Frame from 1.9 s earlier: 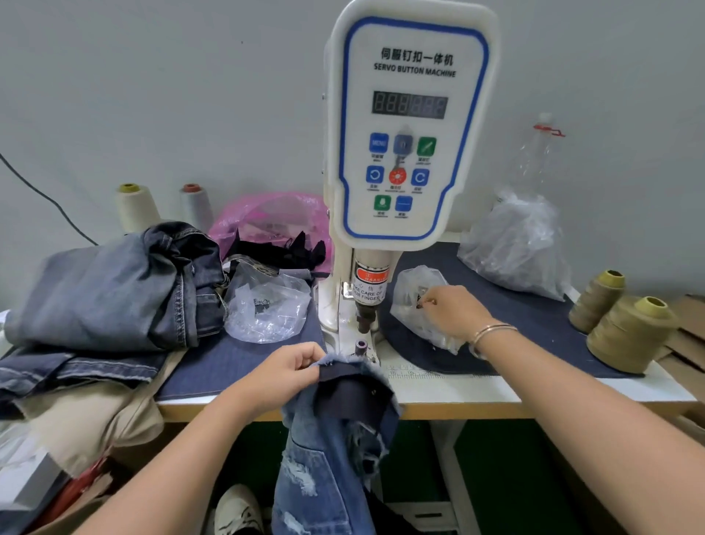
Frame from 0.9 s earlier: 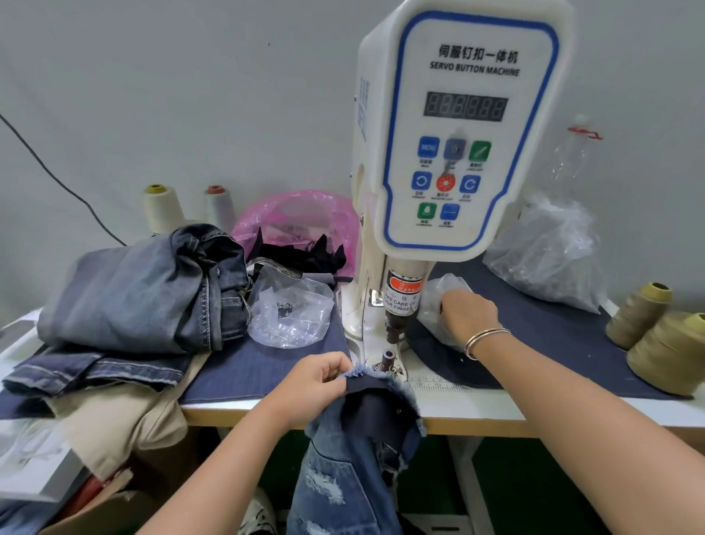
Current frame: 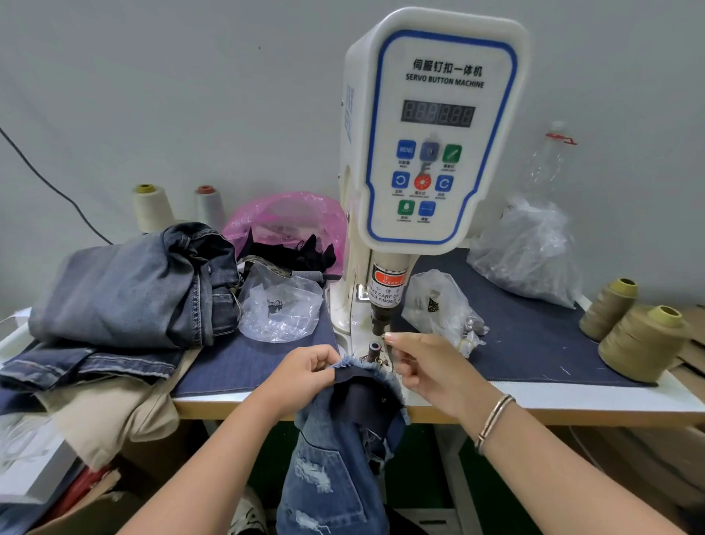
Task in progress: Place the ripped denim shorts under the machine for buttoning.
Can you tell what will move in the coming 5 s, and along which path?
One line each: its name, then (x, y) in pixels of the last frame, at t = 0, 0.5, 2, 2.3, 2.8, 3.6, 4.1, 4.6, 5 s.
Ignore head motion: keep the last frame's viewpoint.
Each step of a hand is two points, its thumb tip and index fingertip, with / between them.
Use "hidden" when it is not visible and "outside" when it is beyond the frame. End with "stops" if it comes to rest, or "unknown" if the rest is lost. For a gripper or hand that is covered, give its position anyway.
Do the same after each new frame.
ripped blue denim shorts: (336, 454) (336, 456) (322, 454) (334, 458) (334, 460) (341, 466) (345, 467) (360, 473) (357, 445)
dark fabric patch: (363, 399) (362, 398) (352, 398) (364, 399) (365, 401) (379, 394) (399, 418) (395, 396) (387, 366)
left hand: (337, 375)/(339, 380) (335, 375)/(339, 379) (331, 375)/(342, 375) (340, 371)/(342, 376) (340, 371)/(342, 376) (363, 382)/(365, 389) (349, 374)/(358, 401) (365, 401)/(368, 410) (373, 357)/(366, 374)
right hand: (381, 341)/(390, 346) (377, 336)/(371, 342) (291, 312)/(292, 318) (364, 363)/(360, 364) (375, 343)/(376, 344) (369, 358)/(360, 374) (364, 389)/(368, 390) (368, 365)/(365, 377) (375, 328)/(368, 338)

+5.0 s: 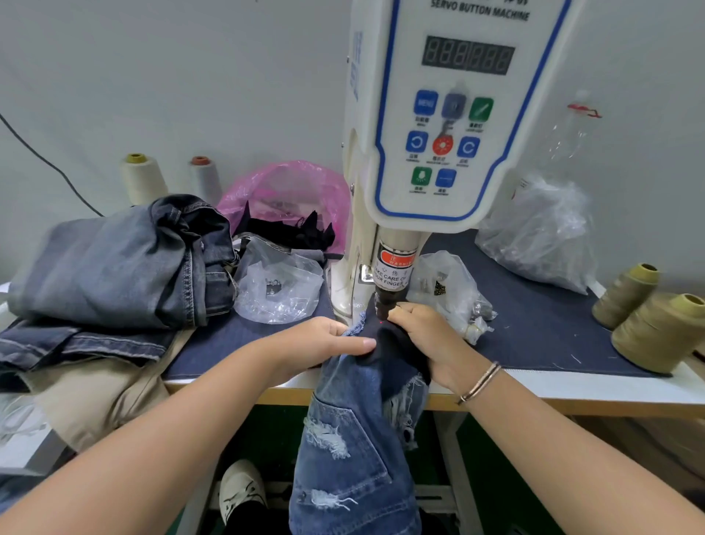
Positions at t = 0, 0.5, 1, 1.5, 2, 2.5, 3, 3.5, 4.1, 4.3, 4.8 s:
ripped blue denim shorts: (358, 432) (361, 427) (362, 422) (361, 427) (362, 429) (331, 443) (322, 448) stops
dark fabric patch: (391, 351) (392, 342) (393, 330) (395, 332) (394, 333) (365, 364) (363, 369) (362, 372) stops
left hand: (377, 342)/(368, 359) (358, 355)/(372, 349) (359, 345)/(367, 332) (359, 347)/(352, 323) (359, 347)/(349, 323) (319, 356)/(326, 354) (316, 346)/(314, 355) stops
right hand: (379, 311)/(371, 321) (392, 318)/(379, 326) (400, 307)/(384, 309) (403, 309)/(393, 300) (405, 306)/(401, 293) (388, 350)/(382, 337) (435, 305)/(435, 309) (430, 299)/(428, 302) (398, 312)/(397, 321) (382, 317)/(388, 325) (380, 325)/(380, 325)

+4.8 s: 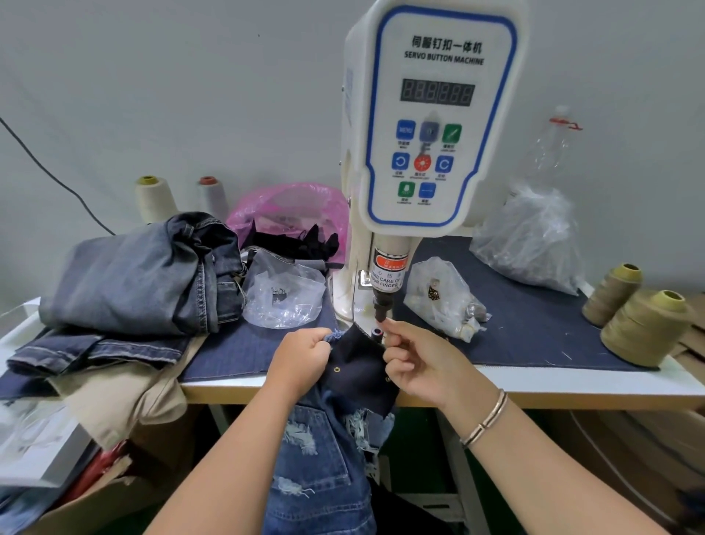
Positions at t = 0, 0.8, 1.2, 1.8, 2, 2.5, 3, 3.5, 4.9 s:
ripped blue denim shorts: (328, 443) (328, 436) (328, 429) (330, 432) (330, 432) (329, 432) (326, 434) (304, 385) (295, 412)
dark fabric patch: (359, 371) hidden hidden (361, 374) (363, 373) (364, 374) (351, 370) (337, 365) (320, 362)
black fabric strip: hidden hidden hidden hidden hidden hidden hidden (293, 243) (270, 268)
left hand: (320, 348)/(319, 356) (325, 348)/(337, 360) (326, 348)/(321, 362) (321, 349)/(312, 354) (321, 350)/(314, 356) (320, 351)/(312, 354) (331, 342)/(343, 353) (296, 351)/(300, 344) (297, 337)/(304, 329)
right hand: (378, 325)/(379, 326) (292, 282)/(287, 290) (287, 292)/(284, 301) (382, 327)/(381, 333) (377, 325)/(378, 331) (375, 328)/(376, 334) (293, 325)/(286, 330) (314, 229)/(308, 226) (288, 254)/(265, 237)

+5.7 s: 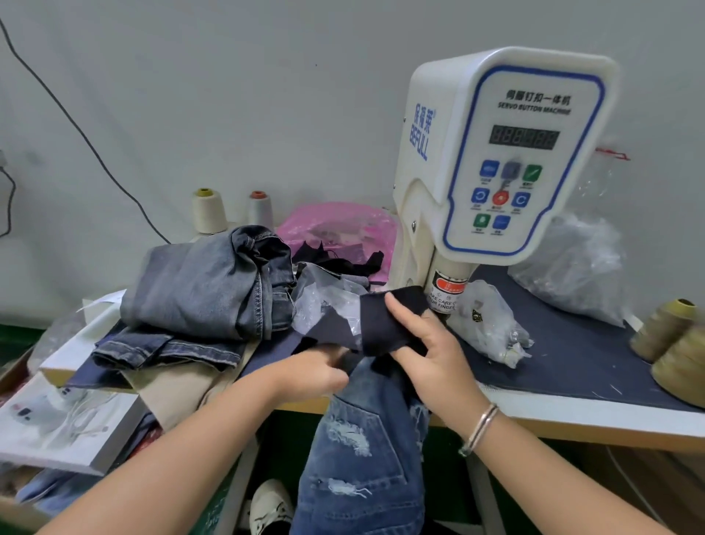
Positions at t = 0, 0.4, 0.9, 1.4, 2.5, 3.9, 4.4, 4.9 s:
ripped blue denim shorts: (366, 447) (391, 450) (460, 457) (452, 438) (512, 423) (493, 501) (456, 488) (433, 481)
black fabric strip: (380, 321) (437, 322) (476, 310) (509, 310) (574, 281) (507, 401) (459, 399) (438, 410)
left hand: (350, 383)/(357, 379) (402, 346)/(394, 362) (424, 380)/(434, 371) (442, 329)/(437, 343) (392, 350)/(404, 347) (444, 311)/(479, 341) (449, 366)/(452, 378) (435, 389)/(452, 368)
right hand: (390, 340)/(386, 287) (411, 375)/(404, 312) (458, 357)/(460, 286) (492, 355)/(483, 324) (628, 294)/(628, 272) (483, 332)/(467, 244) (475, 360)/(468, 317) (453, 394)/(432, 381)

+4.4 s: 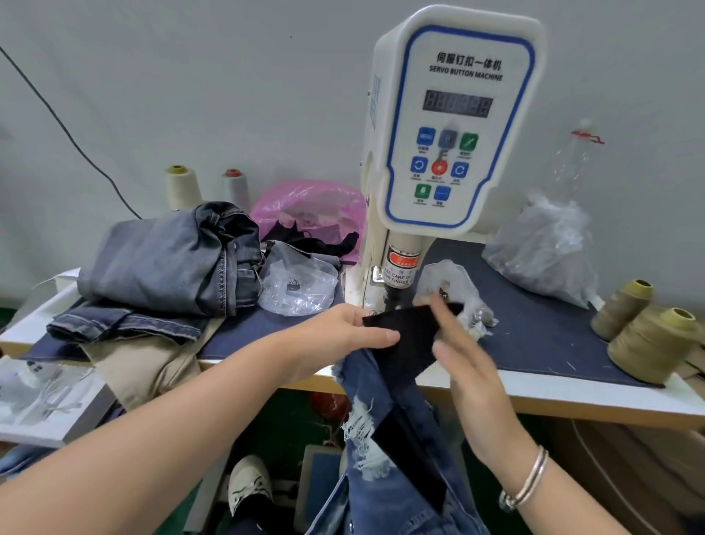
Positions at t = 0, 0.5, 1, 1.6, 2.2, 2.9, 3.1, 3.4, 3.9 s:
ripped blue denim shorts: (397, 452) (375, 447) (367, 440) (369, 431) (371, 404) (372, 404) (372, 401) (370, 402) (361, 411)
black fabric strip: (405, 370) (385, 380) (364, 371) (359, 369) (358, 342) (360, 341) (359, 340) (359, 341) (358, 366)
left hand: (398, 338)/(402, 350) (384, 361)/(401, 341) (353, 361)/(392, 332) (368, 342)/(359, 354) (350, 322)/(356, 330) (352, 320)/(358, 326) (351, 323)/(358, 326) (350, 323)/(357, 325) (349, 335)/(356, 342)
right hand: (421, 332)/(419, 291) (400, 365)/(383, 354) (376, 366)/(371, 370) (389, 364)/(406, 381) (395, 320)/(401, 318) (401, 319)/(412, 316) (402, 320)/(413, 318) (401, 321)/(410, 318) (449, 304)/(442, 305)

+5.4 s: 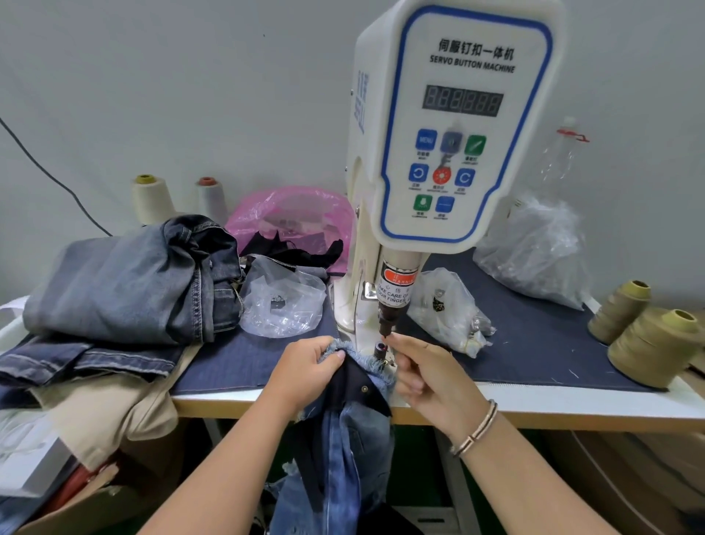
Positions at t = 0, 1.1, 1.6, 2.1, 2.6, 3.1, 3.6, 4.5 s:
ripped blue denim shorts: (342, 447) (337, 448) (337, 445) (332, 454) (330, 459) (324, 457) (324, 460) (321, 463)
black fabric strip: (344, 392) (344, 389) (344, 390) (317, 427) (315, 450) (308, 447) (311, 449) (313, 436)
small clear plastic bag of washers: (282, 300) (282, 300) (282, 300) (282, 300) (274, 282) (278, 289) (275, 291) (270, 294)
left hand: (338, 347)/(329, 358) (339, 348)/(327, 361) (341, 349)/(324, 367) (331, 358)/(328, 369) (329, 360)/(338, 363) (329, 368)/(325, 381) (332, 359)/(339, 355) (338, 359)/(339, 374)
right hand: (382, 341)/(381, 346) (389, 341)/(380, 341) (385, 347)/(384, 341) (286, 291)/(281, 306) (268, 286)/(275, 286) (295, 295)/(296, 311) (301, 299)/(292, 296) (330, 363)/(322, 360)

